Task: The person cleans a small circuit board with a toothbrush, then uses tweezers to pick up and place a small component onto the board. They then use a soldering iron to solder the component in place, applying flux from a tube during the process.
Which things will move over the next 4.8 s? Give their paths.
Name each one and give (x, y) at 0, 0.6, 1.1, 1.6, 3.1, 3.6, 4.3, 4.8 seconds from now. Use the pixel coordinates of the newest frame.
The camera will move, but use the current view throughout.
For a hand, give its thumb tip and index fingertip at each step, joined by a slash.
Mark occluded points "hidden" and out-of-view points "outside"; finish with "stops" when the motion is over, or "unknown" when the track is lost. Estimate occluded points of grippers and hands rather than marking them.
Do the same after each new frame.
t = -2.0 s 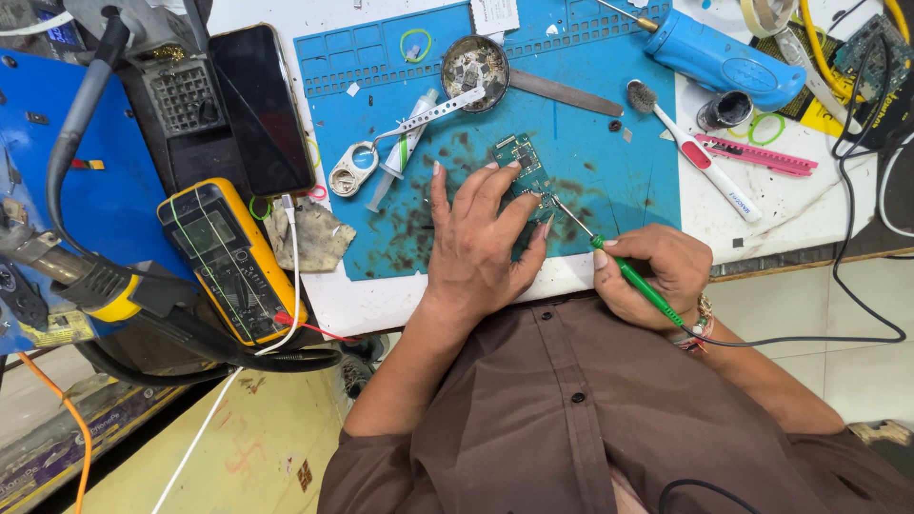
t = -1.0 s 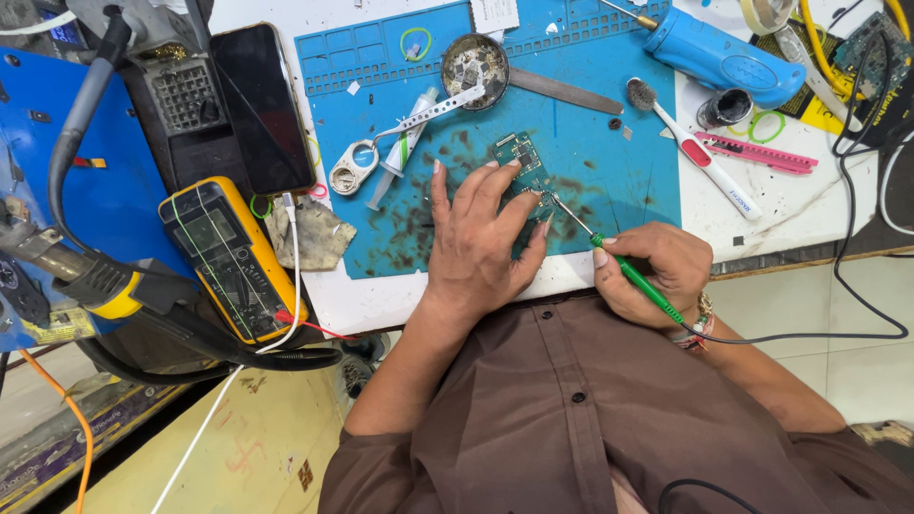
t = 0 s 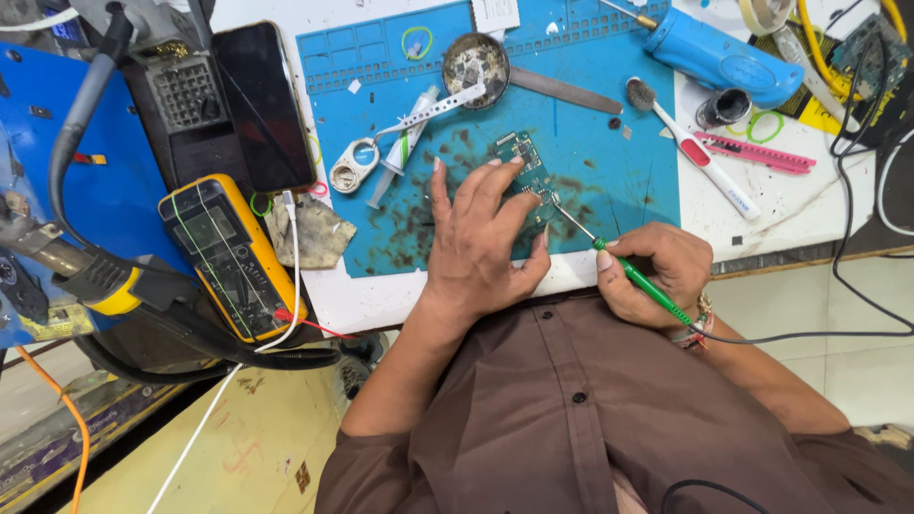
left hand: (544, 238)/(532, 200) (543, 237)/(532, 211) (545, 238)/(533, 210) (550, 220)/(517, 160) (552, 235)/(545, 218) stops

